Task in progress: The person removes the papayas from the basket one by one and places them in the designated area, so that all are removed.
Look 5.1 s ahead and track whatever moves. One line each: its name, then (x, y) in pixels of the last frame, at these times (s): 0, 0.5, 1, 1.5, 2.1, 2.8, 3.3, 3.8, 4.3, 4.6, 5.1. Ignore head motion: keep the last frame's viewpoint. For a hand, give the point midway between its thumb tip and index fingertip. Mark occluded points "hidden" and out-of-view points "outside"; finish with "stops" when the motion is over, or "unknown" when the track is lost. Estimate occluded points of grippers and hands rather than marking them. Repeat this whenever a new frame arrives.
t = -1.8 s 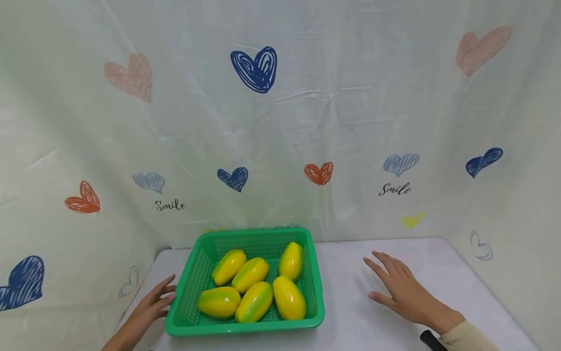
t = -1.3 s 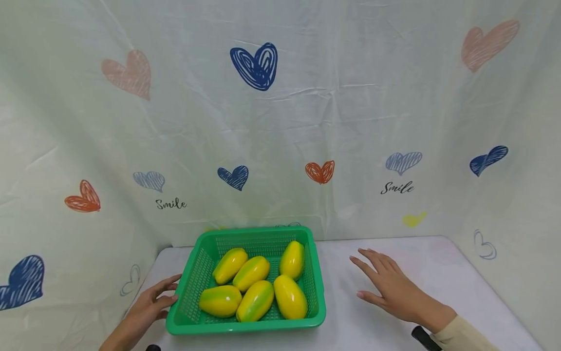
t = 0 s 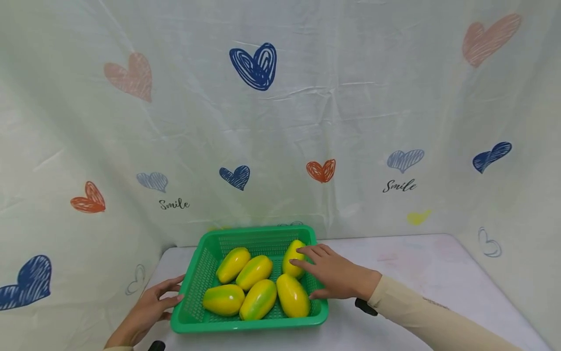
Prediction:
yellow papaya: (293, 296) (293, 296) (293, 296) (292, 298) (292, 298) (293, 298) (293, 297) (289, 293) (313, 274) (336, 266) (357, 268)
right hand: (298, 284) (286, 290) (280, 295) (282, 302) (284, 302) (285, 304) (284, 305) (284, 302) (310, 284) (332, 278) (354, 275)

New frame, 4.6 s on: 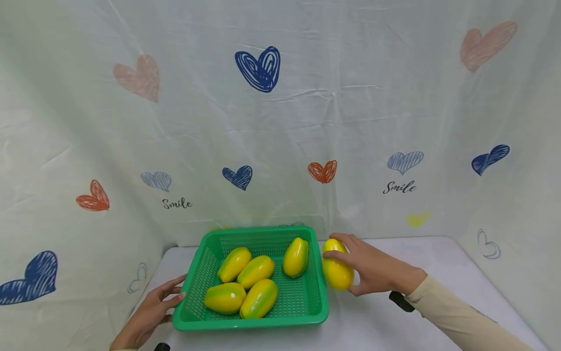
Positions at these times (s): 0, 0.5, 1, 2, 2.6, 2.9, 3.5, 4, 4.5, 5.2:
yellow papaya: (337, 264) (358, 266) (361, 268) (355, 265) stops
right hand: (333, 277) (355, 275) (359, 274) (354, 274) (356, 268) (349, 264) (325, 257) (306, 255) (293, 257) (288, 260)

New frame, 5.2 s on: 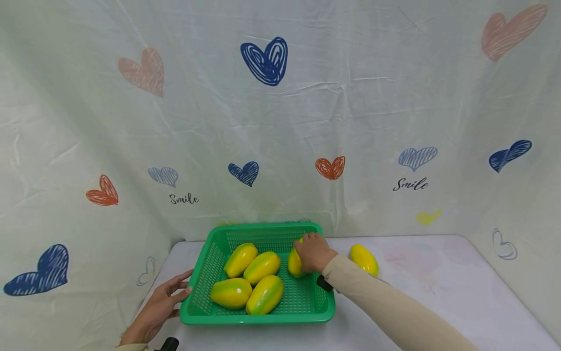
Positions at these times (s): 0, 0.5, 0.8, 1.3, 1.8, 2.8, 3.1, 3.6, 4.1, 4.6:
yellow papaya with green streak: (299, 258) (300, 270) (302, 275) (301, 281) (297, 272) (334, 273) (359, 278) (388, 285) (405, 287) (407, 288)
right hand: (294, 258) (291, 276) (293, 281) (291, 288) (288, 280) (327, 285) (353, 288) (382, 294) (399, 296) (403, 295)

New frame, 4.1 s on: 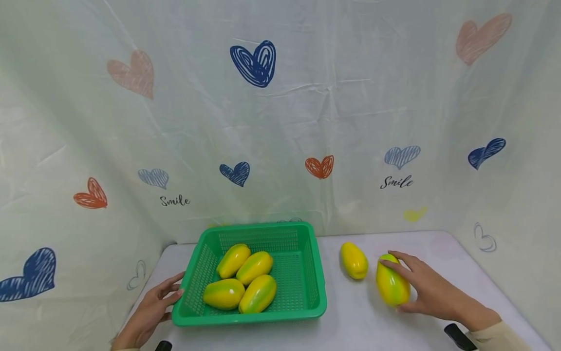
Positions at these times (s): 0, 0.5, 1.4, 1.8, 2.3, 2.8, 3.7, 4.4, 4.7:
yellow papaya with green streak: (393, 281) (395, 282) (385, 269) (380, 264) (377, 263) stops
right hand: (388, 289) (391, 289) (380, 273) (376, 269) (373, 268) (371, 266) (373, 264) (367, 263) (358, 271)

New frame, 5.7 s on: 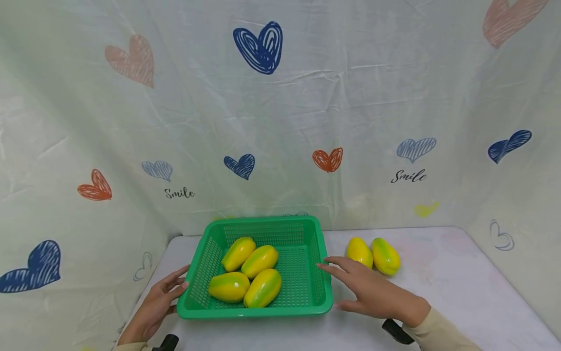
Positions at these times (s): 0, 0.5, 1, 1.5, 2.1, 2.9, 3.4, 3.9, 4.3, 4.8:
yellow papaya with green streak: (262, 289) (262, 289) (262, 289) (262, 289) (261, 290) (260, 291) (263, 290) (269, 290) (276, 289) (283, 288)
right hand: (324, 290) (301, 288) (282, 283) (270, 284) (260, 286) (254, 290) (255, 296) (258, 297) (267, 298) (275, 298)

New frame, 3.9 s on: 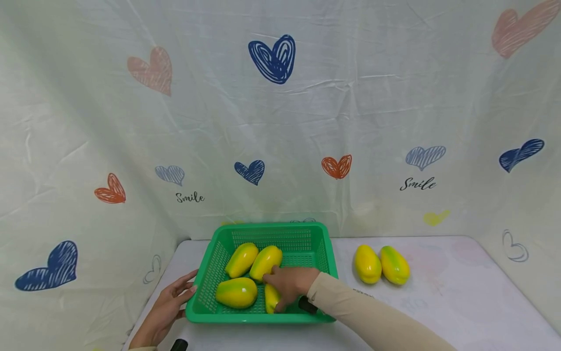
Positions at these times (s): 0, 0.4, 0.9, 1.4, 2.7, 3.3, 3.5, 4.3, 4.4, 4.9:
yellow papaya with green streak: (276, 295) (283, 295) (291, 294) (294, 293) (341, 272) (369, 283) (379, 285) (411, 283) (414, 282) (431, 277)
right hand: (266, 302) (275, 304) (283, 304) (286, 302) (335, 278) (364, 295) (374, 295) (405, 294) (409, 293) (423, 288)

